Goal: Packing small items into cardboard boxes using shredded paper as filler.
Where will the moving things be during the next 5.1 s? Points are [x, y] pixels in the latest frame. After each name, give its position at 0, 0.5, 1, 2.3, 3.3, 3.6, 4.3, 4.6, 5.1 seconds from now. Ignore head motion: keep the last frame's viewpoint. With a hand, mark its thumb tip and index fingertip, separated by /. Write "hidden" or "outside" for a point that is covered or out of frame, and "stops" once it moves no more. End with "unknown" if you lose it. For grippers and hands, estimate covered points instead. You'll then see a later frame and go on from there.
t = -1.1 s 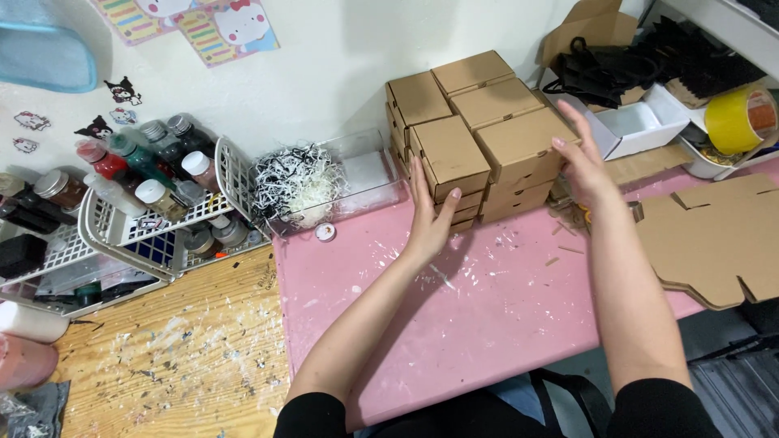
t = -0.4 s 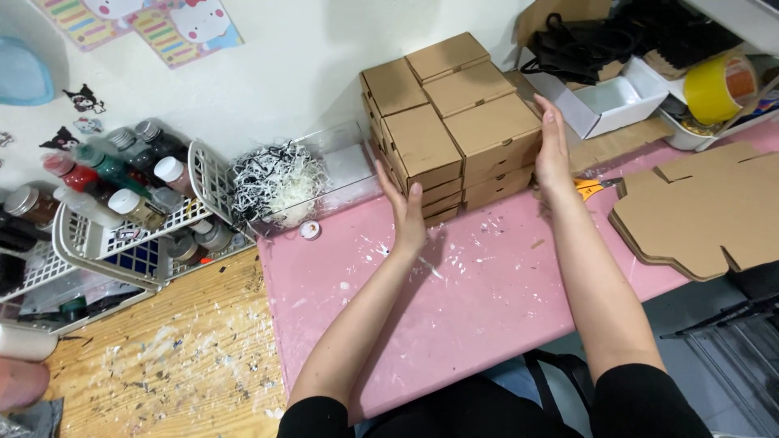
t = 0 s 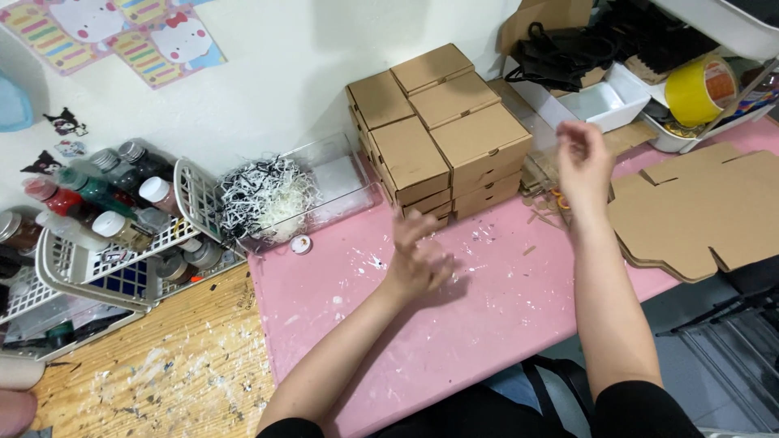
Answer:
small clear plastic bag: [539, 131] [542, 139] [550, 153] [395, 277] [312, 241] [286, 233] [270, 235] [281, 240] [365, 271]
small round white trinket: [301, 245] [301, 245] [301, 245] [301, 245] [301, 245] [301, 245] [335, 259] [369, 237] [376, 205]
left hand: [449, 245]/[431, 226] [451, 270]/[459, 252] [448, 252]/[452, 250] [379, 261]/[380, 259] [310, 232]/[307, 224] [282, 228]/[275, 220] [262, 223]/[260, 216] [272, 223]/[269, 217] [355, 247]/[354, 246]
right hand: [563, 137]/[564, 124] [541, 160]/[541, 161] [584, 149]/[590, 146] [390, 271]/[383, 254] [345, 234]/[332, 224] [333, 237]/[321, 232] [329, 281]/[320, 236] [367, 257]/[374, 197] [389, 224]/[372, 175]

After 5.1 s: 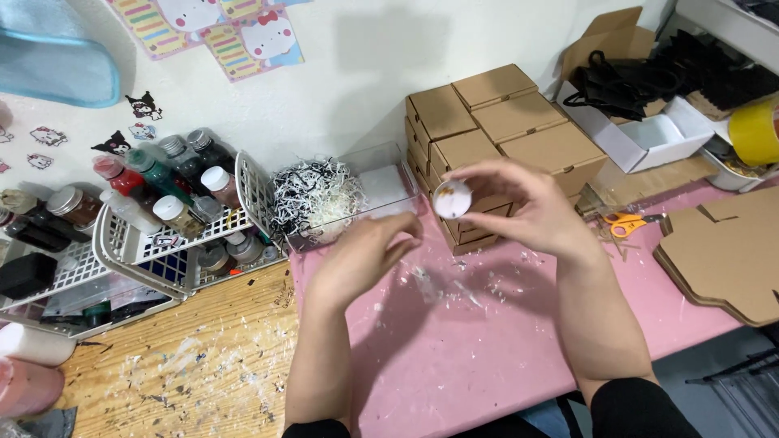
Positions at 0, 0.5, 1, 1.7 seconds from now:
small clear plastic bag: [425, 265] [461, 269] stops
small round white trinket: [452, 200] [451, 216] [457, 207] [456, 221]
left hand: [418, 241]/[415, 239] [433, 247]/[435, 231] [437, 253]/[434, 239] [446, 255]/[443, 243]
right hand: [467, 217]/[459, 167] [471, 238]/[444, 206] [474, 235]/[451, 201] [472, 227]/[452, 214]

